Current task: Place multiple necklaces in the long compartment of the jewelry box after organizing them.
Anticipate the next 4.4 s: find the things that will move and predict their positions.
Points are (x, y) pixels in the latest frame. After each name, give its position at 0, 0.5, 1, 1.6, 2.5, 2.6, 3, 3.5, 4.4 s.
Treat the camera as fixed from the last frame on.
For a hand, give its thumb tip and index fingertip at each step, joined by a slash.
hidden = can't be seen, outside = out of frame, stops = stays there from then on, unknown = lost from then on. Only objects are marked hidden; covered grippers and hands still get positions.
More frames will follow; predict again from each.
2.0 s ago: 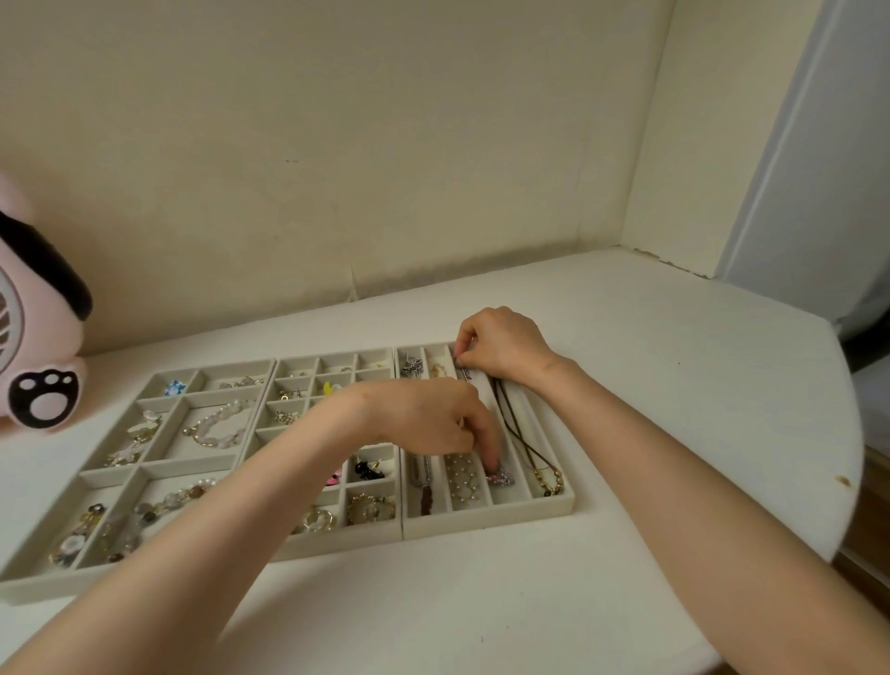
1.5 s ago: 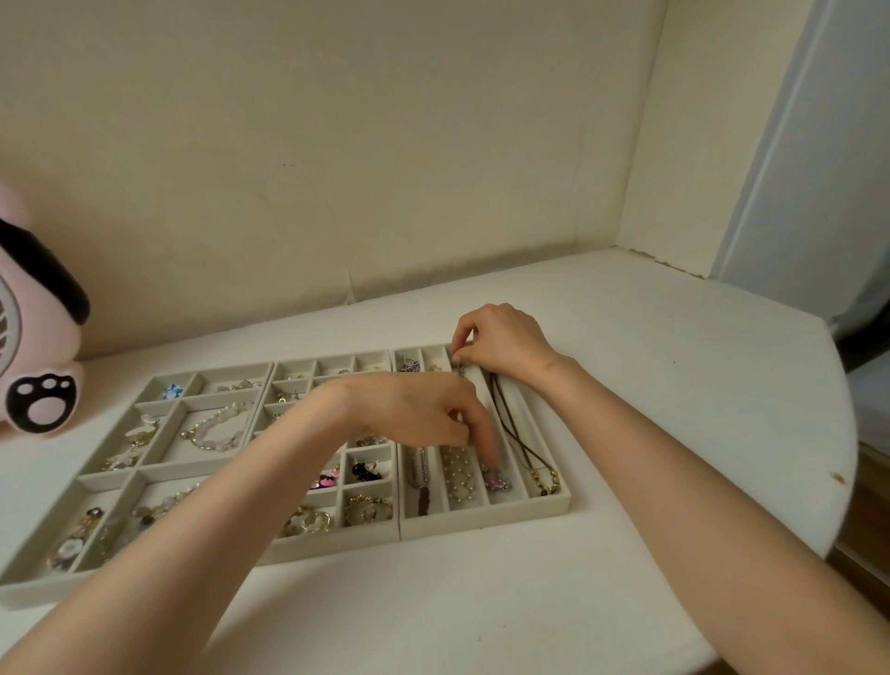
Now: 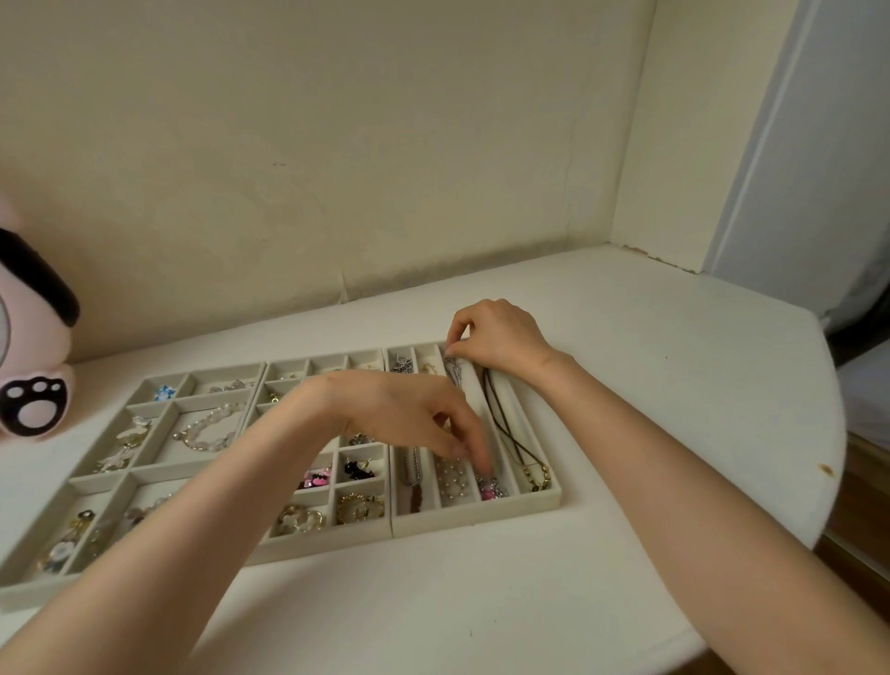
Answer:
silver necklace with pink pendant: (477, 443) (472, 430) (472, 429) (474, 427) (478, 422) stops
left hand: (469, 451)/(497, 469) (452, 458)/(495, 480) (449, 456)/(492, 476) (458, 458)/(496, 478) (457, 460)/(497, 482) (458, 460)/(496, 481) (461, 461)/(501, 484) (467, 464)/(500, 483) (472, 465)/(503, 485)
right hand: (451, 348)/(448, 346) (454, 347)/(446, 347) (447, 356)/(443, 351) (451, 349)/(452, 346) (447, 317)/(447, 312) (450, 311)/(450, 307) (449, 331)/(447, 328) (444, 339)/(442, 331) (448, 325)/(449, 315)

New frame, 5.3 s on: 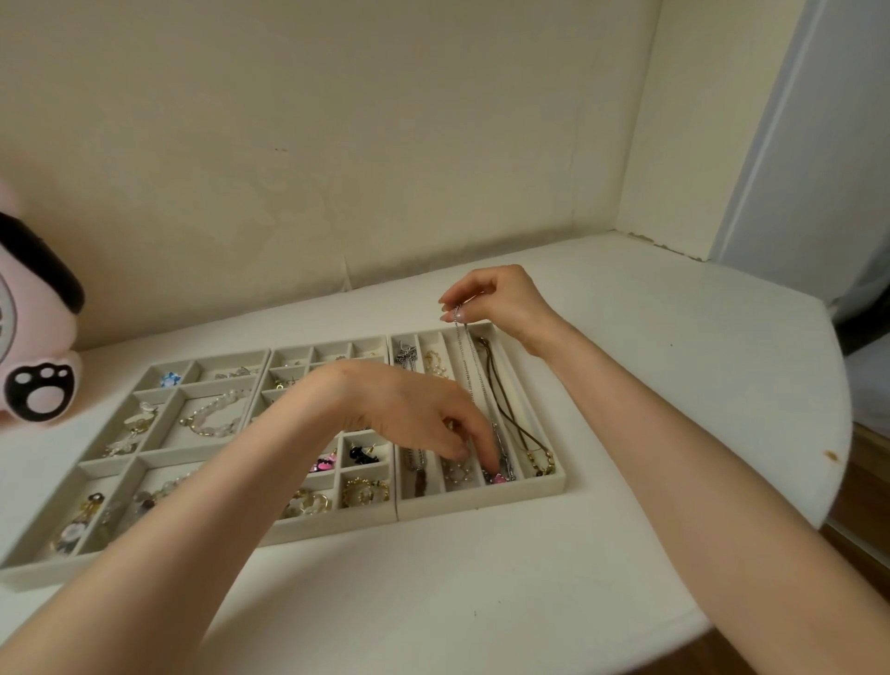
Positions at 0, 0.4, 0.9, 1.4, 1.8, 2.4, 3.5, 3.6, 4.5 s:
silver necklace with pink pendant: (481, 406) (480, 406) (474, 405) (476, 409) (476, 410) (493, 460) stops
left hand: (473, 450)/(506, 472) (474, 452)/(505, 474) (473, 453)/(504, 474) (473, 456)/(504, 478) (472, 450)/(505, 474) (478, 450)/(507, 471) (539, 451)/(551, 440) (535, 454)/(543, 449) (508, 433)/(547, 447)
right hand: (465, 326)/(448, 307) (454, 323)/(442, 306) (444, 319)/(440, 310) (454, 339)/(446, 331) (458, 339)/(451, 335) (461, 324)/(451, 323) (486, 335)/(484, 333) (489, 328)/(484, 330) (484, 318)/(478, 320)

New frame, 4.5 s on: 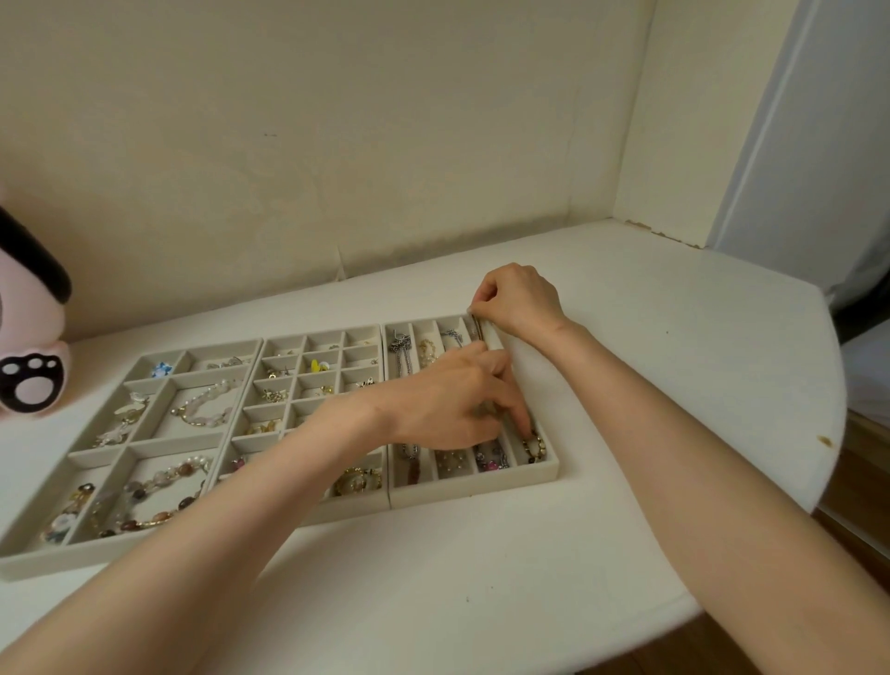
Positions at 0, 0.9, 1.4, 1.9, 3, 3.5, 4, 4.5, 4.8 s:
left hand: (502, 420)/(541, 435) (497, 407)/(522, 427) (494, 419)/(525, 443) (483, 411)/(529, 435) (470, 408)/(535, 432) (445, 380)/(510, 398) (454, 411)/(531, 435) stops
right hand: (479, 306)/(473, 308) (478, 307)/(469, 310) (476, 307)/(467, 312) (485, 311)/(471, 316) (479, 314)/(470, 320) (478, 322)/(478, 327) (475, 323)/(483, 330) (481, 326)/(481, 316) (477, 316)/(478, 315)

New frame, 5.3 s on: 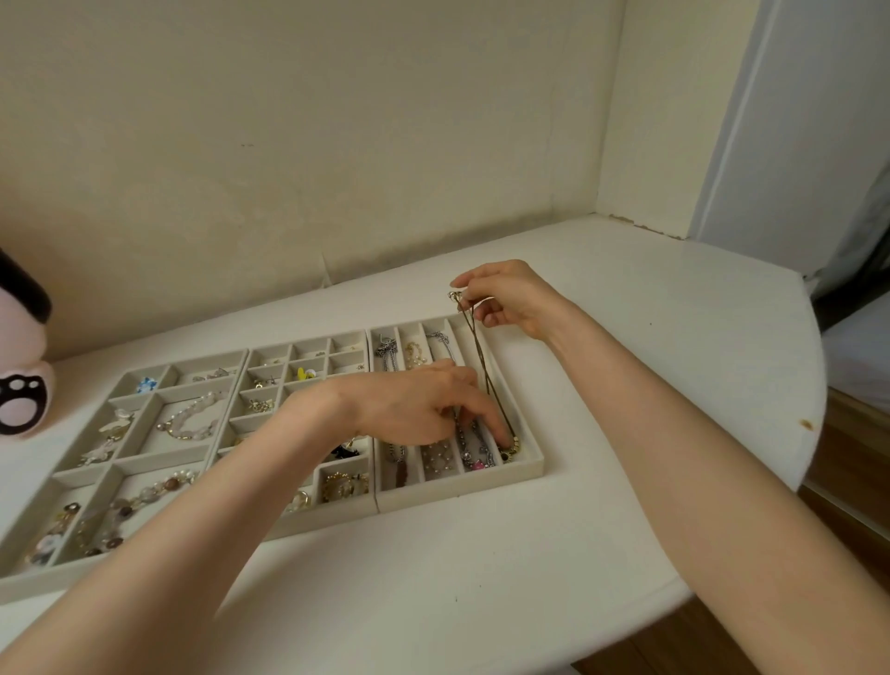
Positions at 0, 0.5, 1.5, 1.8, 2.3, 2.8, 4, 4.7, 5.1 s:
left hand: (442, 417)/(519, 436) (443, 419)/(515, 437) (445, 421)/(517, 437) (446, 421)/(515, 439) (446, 421)/(515, 439) (447, 420)/(519, 439) (449, 421)/(519, 438) (456, 421)/(519, 437) (455, 406)/(507, 419)
right hand: (470, 299)/(454, 291) (449, 301)/(437, 286) (486, 313)/(443, 291) (490, 312)/(443, 284) (485, 306)/(448, 284) (448, 296)/(445, 285) (458, 316)/(429, 284) (453, 298)/(444, 281) (452, 304)/(444, 291)

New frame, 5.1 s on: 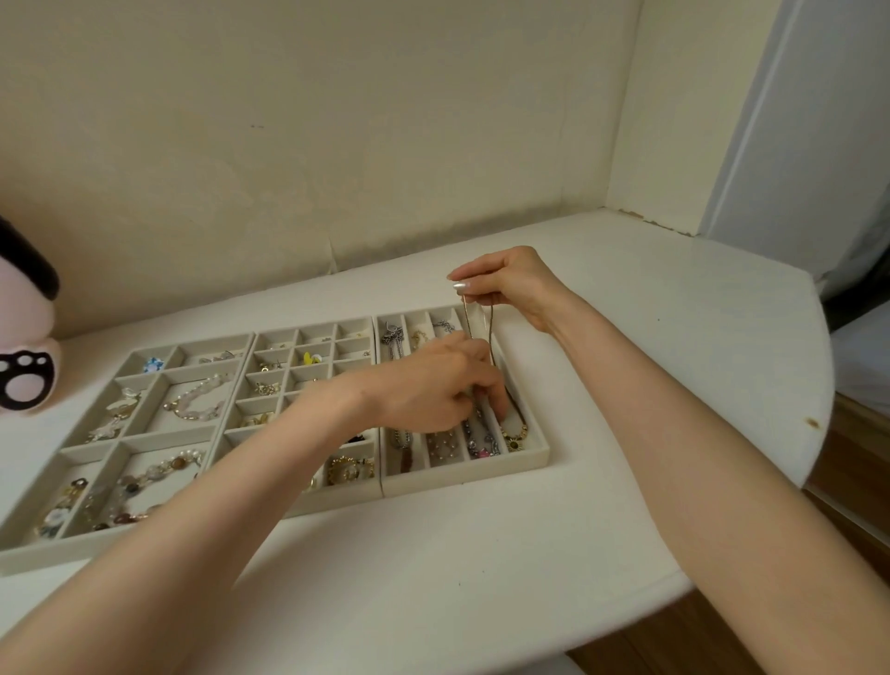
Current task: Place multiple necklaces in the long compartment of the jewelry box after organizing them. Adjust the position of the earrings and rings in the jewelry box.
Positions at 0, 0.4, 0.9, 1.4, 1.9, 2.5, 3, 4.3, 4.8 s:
dark cord necklace with gold beads: (488, 362) (491, 362) (492, 363) (492, 365) (490, 363) (492, 370) (492, 372) (475, 404) (475, 404)
left hand: (461, 395)/(513, 409) (469, 404)/(517, 423) (463, 409)/(526, 420) (468, 414)/(526, 428) (471, 417)/(527, 432) (467, 421)/(526, 434) (474, 429)/(530, 437) (384, 379)/(413, 370) (247, 333)/(261, 313)
right hand: (460, 293)/(452, 280) (459, 288)/(456, 280) (459, 293)/(457, 288) (459, 290)/(457, 288) (464, 292)/(459, 283) (465, 307)/(458, 296) (465, 312)/(460, 303) (468, 298)/(462, 298) (387, 306)/(387, 305)

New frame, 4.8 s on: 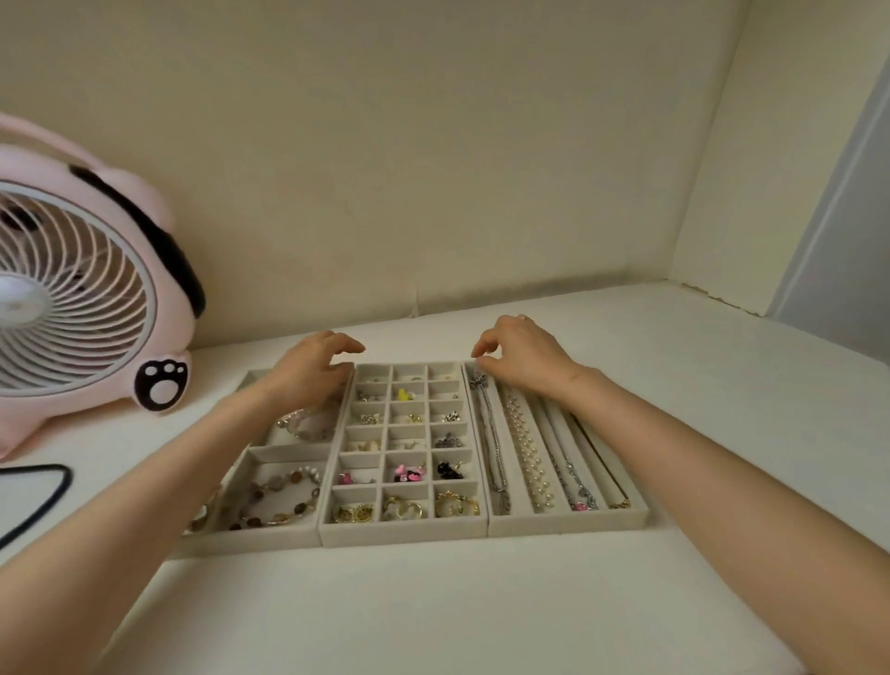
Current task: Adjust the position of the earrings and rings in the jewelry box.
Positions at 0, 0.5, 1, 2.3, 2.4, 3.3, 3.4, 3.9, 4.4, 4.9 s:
small-grid earring tray: (406, 444) (410, 449) (451, 497) stops
long-slot necklace tray: (544, 443) (544, 443) (587, 477) (592, 470) stops
small pearl stud earrings: (370, 377) (370, 377) (370, 377) (375, 408) (369, 408) (382, 422) (382, 423) (388, 428) stops
small silver hoop earrings: (409, 377) (409, 377) (409, 377) hidden hidden (419, 412) (422, 416) (426, 418) stops
left hand: (349, 365)/(360, 348) (373, 359)/(375, 363) (395, 396)/(386, 396) (356, 379)/(377, 389) (337, 387)/(382, 403) (342, 397)/(395, 415) (345, 396)/(397, 411) (358, 393)/(403, 409) (373, 399)/(431, 404) (387, 406)/(435, 412)
right hand: (477, 354)/(472, 353) (452, 359)/(435, 360) (463, 383)/(448, 387) (387, 402)/(386, 413) (387, 405)/(385, 416) (445, 395)/(423, 422) (445, 404)/(424, 429) (449, 391)/(421, 413) (464, 376)/(439, 397) (456, 415)/(457, 418)

